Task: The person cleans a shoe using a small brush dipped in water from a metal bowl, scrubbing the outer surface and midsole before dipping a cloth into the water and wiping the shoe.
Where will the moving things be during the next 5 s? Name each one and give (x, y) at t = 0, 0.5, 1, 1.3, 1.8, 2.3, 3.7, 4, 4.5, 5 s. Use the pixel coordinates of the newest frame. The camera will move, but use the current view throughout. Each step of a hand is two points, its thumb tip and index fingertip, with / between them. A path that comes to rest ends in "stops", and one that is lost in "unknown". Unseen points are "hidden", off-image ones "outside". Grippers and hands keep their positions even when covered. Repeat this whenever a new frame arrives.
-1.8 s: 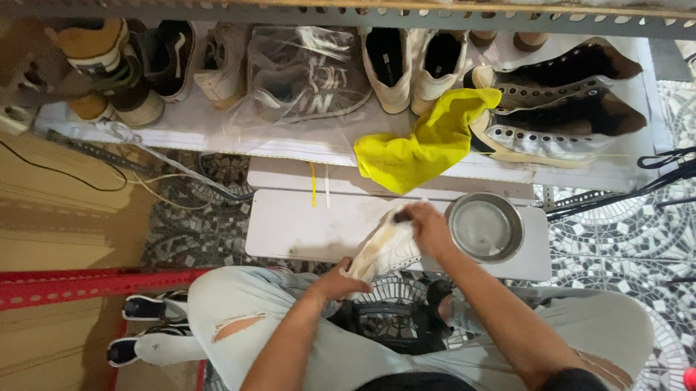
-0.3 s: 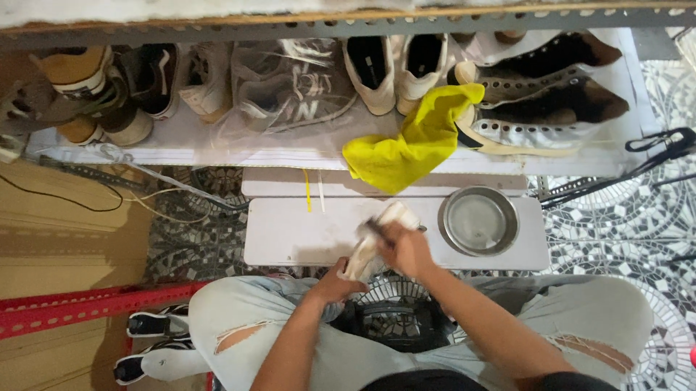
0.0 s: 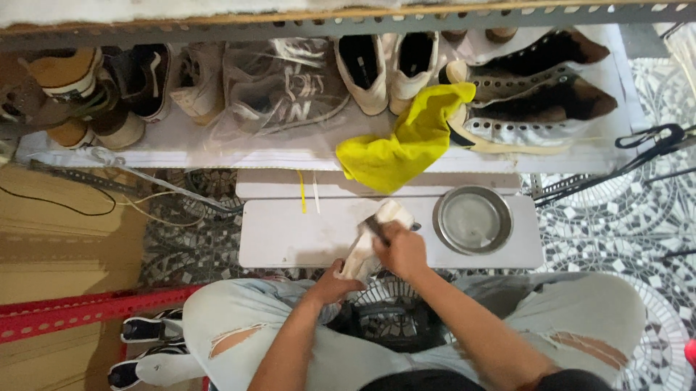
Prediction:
white sneaker: (372, 241) (378, 236) (382, 237) (381, 236) (377, 243) (378, 242) (381, 239) (385, 235) (382, 235) (377, 247)
small dark scrub brush: (376, 228) (371, 242) (368, 262) (366, 255) (377, 233) (398, 223) (378, 249) (374, 252) (375, 251) (390, 211)
right hand: (372, 239)/(382, 236) (374, 254)/(385, 248) (368, 272)/(373, 259) (366, 265)/(373, 256) (378, 244)/(389, 241) (398, 233)/(405, 236) (376, 262)/(383, 252) (374, 263)/(380, 248) (373, 261)/(384, 258) (388, 217)/(396, 217)

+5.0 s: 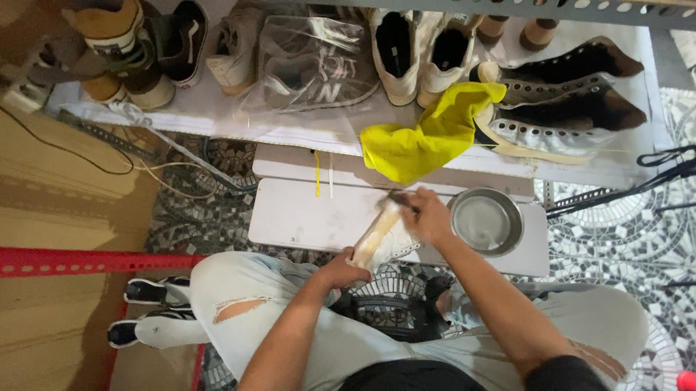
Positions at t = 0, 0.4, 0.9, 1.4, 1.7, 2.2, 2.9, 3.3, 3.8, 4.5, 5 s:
white sneaker: (384, 236) (384, 234) (403, 230) (413, 226) (397, 224) (388, 231) (393, 240) (400, 244) (361, 261) (393, 222) (395, 220)
small dark scrub brush: (401, 201) (401, 207) (478, 229) (463, 225) (422, 236) (424, 232) (413, 220) (438, 227) (458, 231) (467, 228) (468, 228)
left hand: (378, 279)/(358, 255) (376, 279)/(360, 257) (377, 284)/(372, 245) (400, 277)/(384, 217) (402, 247)/(378, 201) (400, 253)/(370, 209) (409, 266)/(386, 241) (402, 270)/(377, 231) (348, 298)/(333, 243) (379, 271)/(369, 248) (364, 240)/(358, 232)
right hand: (399, 206)/(407, 207) (404, 219)/(409, 214) (483, 223)/(473, 222) (466, 222)/(454, 218) (429, 237)/(417, 232) (416, 240)/(427, 228) (407, 232)/(422, 223) (440, 222)/(444, 219) (467, 225)/(456, 231) (478, 222)/(470, 228) (479, 223)/(472, 226)

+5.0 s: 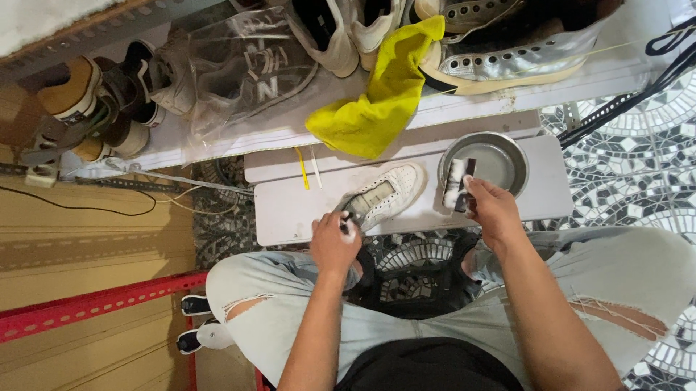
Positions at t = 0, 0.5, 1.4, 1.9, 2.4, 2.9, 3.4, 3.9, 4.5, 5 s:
white sneaker: (380, 197) (380, 196) (373, 221) (375, 222) (371, 216) (365, 220) (375, 216) (372, 215) stops
small dark scrub brush: (459, 186) (472, 181) (486, 173) (483, 168) (481, 166) (378, 206) (372, 206) (368, 206) (384, 194) (389, 194)
left hand: (351, 224)/(345, 217) (374, 200)/(352, 196) (361, 211)/(352, 216) (366, 204)/(359, 215) (348, 185)/(372, 197) (338, 190)/(365, 204) (335, 203)/(388, 202) (332, 208)/(384, 207) (316, 202)/(378, 191) (312, 193)/(361, 199)
right hand: (467, 179)/(464, 183) (481, 175)/(477, 182) (491, 170)/(499, 173) (479, 175)/(493, 167) (477, 176)/(492, 168) (378, 209)/(386, 207) (373, 212)/(380, 211) (365, 211)/(374, 213) (380, 201)/(390, 198) (384, 201)/(399, 204)

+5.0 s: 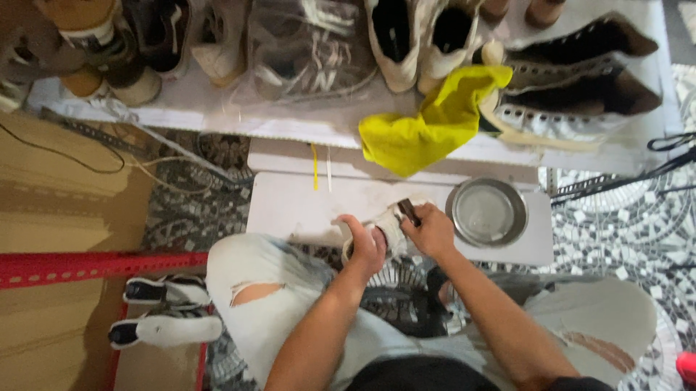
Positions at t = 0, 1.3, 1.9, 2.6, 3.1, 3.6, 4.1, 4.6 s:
small dark scrub brush: (408, 212) (417, 216) (435, 215) (436, 215) (419, 210) (402, 217) (403, 215) (400, 221)
left hand: (341, 195)/(378, 211) (395, 205)/(378, 215) (374, 199)/(364, 206) (395, 200)/(389, 220) (383, 186)/(414, 207) (376, 199)/(409, 215) (376, 202)/(408, 217) (369, 211)/(403, 208)
right hand: (403, 218)/(414, 223) (418, 218)/(423, 221) (451, 210)/(443, 213) (445, 212)/(446, 217) (420, 216)/(427, 214) (400, 229)/(412, 218) stops

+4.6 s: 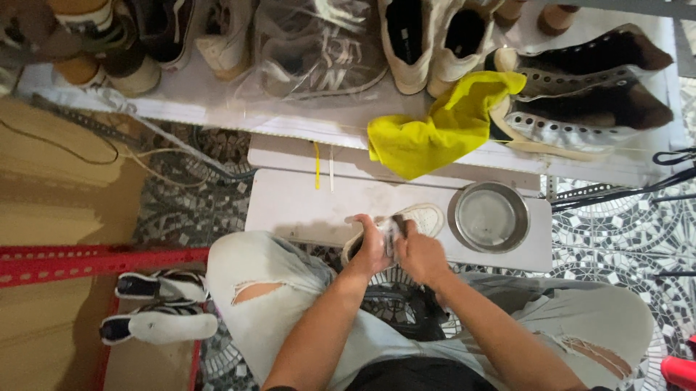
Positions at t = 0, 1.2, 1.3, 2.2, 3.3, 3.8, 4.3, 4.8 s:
small dark scrub brush: (398, 226) (396, 234) (411, 225) (397, 235) (440, 214) (445, 222) (491, 220) (481, 217)
left hand: (366, 215)/(400, 213) (351, 215)/(395, 212) (349, 218)/(394, 211) (367, 251)/(382, 219) (384, 211)/(375, 227) (404, 215)/(391, 229) (396, 222)/(392, 239) (397, 214)/(391, 223)
right hand: (399, 238)/(407, 225) (401, 244)/(410, 230) (411, 236)/(422, 224) (401, 246)/(413, 232) (446, 221)/(446, 216) (450, 232)/(454, 225) (490, 224)/(502, 222) (485, 228)/(493, 217)

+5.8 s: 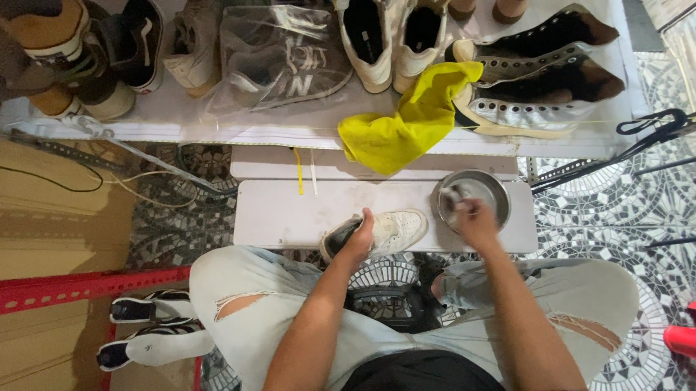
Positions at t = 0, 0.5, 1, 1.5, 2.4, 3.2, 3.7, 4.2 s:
small dark scrub brush: (454, 199) (384, 221) (385, 223) (375, 224) (385, 216) (386, 212) (390, 212) (392, 209)
left hand: (372, 203)/(377, 220) (347, 209)/(360, 219) (349, 210)/(353, 216) (341, 214)/(358, 215) (335, 203)/(351, 214) (334, 223)/(357, 214) (356, 213)/(387, 217) (360, 211)/(390, 217)
right hand: (460, 209)/(463, 206) (386, 228)/(391, 220) (386, 228)/(391, 232) (375, 227)/(383, 232) (384, 220)/(392, 226) (385, 220)/(390, 215) (385, 223)/(389, 225) (390, 219)/(395, 223)

